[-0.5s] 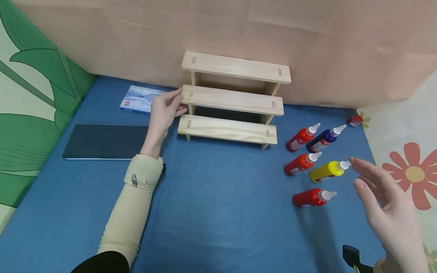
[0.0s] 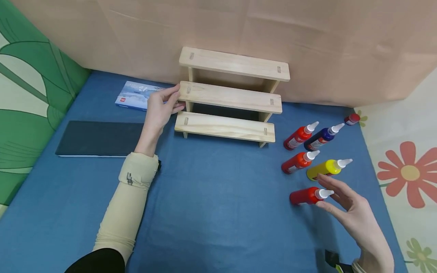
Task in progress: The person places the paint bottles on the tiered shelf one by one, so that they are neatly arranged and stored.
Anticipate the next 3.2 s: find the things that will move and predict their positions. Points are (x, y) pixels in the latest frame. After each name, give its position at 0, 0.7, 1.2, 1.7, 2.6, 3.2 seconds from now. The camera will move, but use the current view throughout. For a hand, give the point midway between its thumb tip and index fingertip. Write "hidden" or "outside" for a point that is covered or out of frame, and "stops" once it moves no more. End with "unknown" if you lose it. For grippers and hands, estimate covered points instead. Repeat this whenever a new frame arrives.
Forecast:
red paint bottle: (308, 196) (307, 196) (306, 189) (301, 167) (291, 118) (288, 89)
right hand: (314, 187) (305, 191) (306, 184) (301, 164) (292, 110) (289, 79)

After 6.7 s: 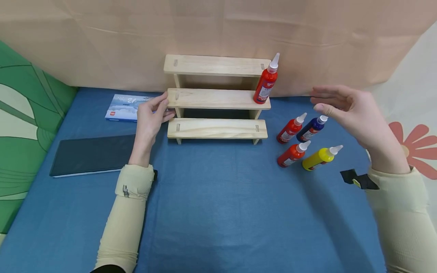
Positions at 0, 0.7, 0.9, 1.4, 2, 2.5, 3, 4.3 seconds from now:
orange-red paint bottle: (292, 155) (292, 155) (292, 155) (292, 155) (292, 154) (292, 155) (288, 152) (269, 131)
right hand: (311, 97) (306, 139) (299, 145) (293, 148) (289, 150) (289, 149) (287, 147) (268, 125)

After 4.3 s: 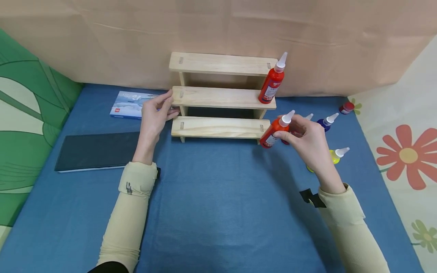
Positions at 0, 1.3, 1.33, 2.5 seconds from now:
orange-red paint bottle: (274, 131) (246, 102) (246, 102) (230, 83)
right hand: (273, 125) (245, 94) (245, 93) (226, 73)

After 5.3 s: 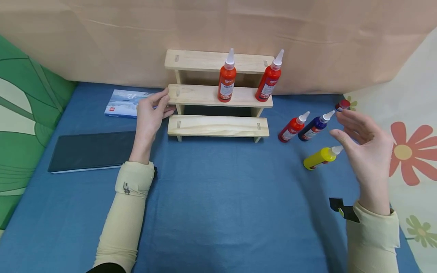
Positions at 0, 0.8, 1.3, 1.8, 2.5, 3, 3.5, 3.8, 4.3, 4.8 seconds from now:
yellow paint bottle: (320, 158) (320, 158) (322, 159) (323, 159) (319, 157) (308, 149) (298, 140) (289, 134) (272, 130) (262, 124)
right hand: (334, 118) (335, 141) (326, 148) (323, 150) (318, 148) (308, 142) (298, 133) (289, 126) (274, 121) (264, 115)

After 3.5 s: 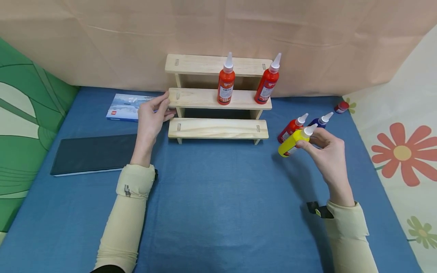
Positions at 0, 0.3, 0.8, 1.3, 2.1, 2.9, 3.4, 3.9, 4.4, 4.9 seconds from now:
yellow paint bottle: (294, 141) (287, 135) (271, 131) (262, 125) (241, 116) (222, 105) (207, 98) (192, 91) (175, 85) (174, 83)
right hand: (297, 134) (288, 128) (273, 123) (262, 117) (242, 107) (220, 95) (203, 88) (185, 82) (167, 75) (167, 72)

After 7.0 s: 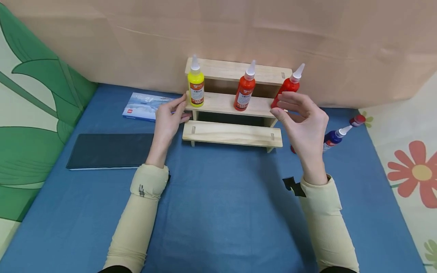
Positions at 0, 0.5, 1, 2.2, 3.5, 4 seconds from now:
red paint bottle: (294, 149) (294, 149) (294, 149) (310, 140) (309, 140) (311, 135)
right hand: (275, 100) (315, 102) (327, 111) (310, 129) (306, 131) (306, 126)

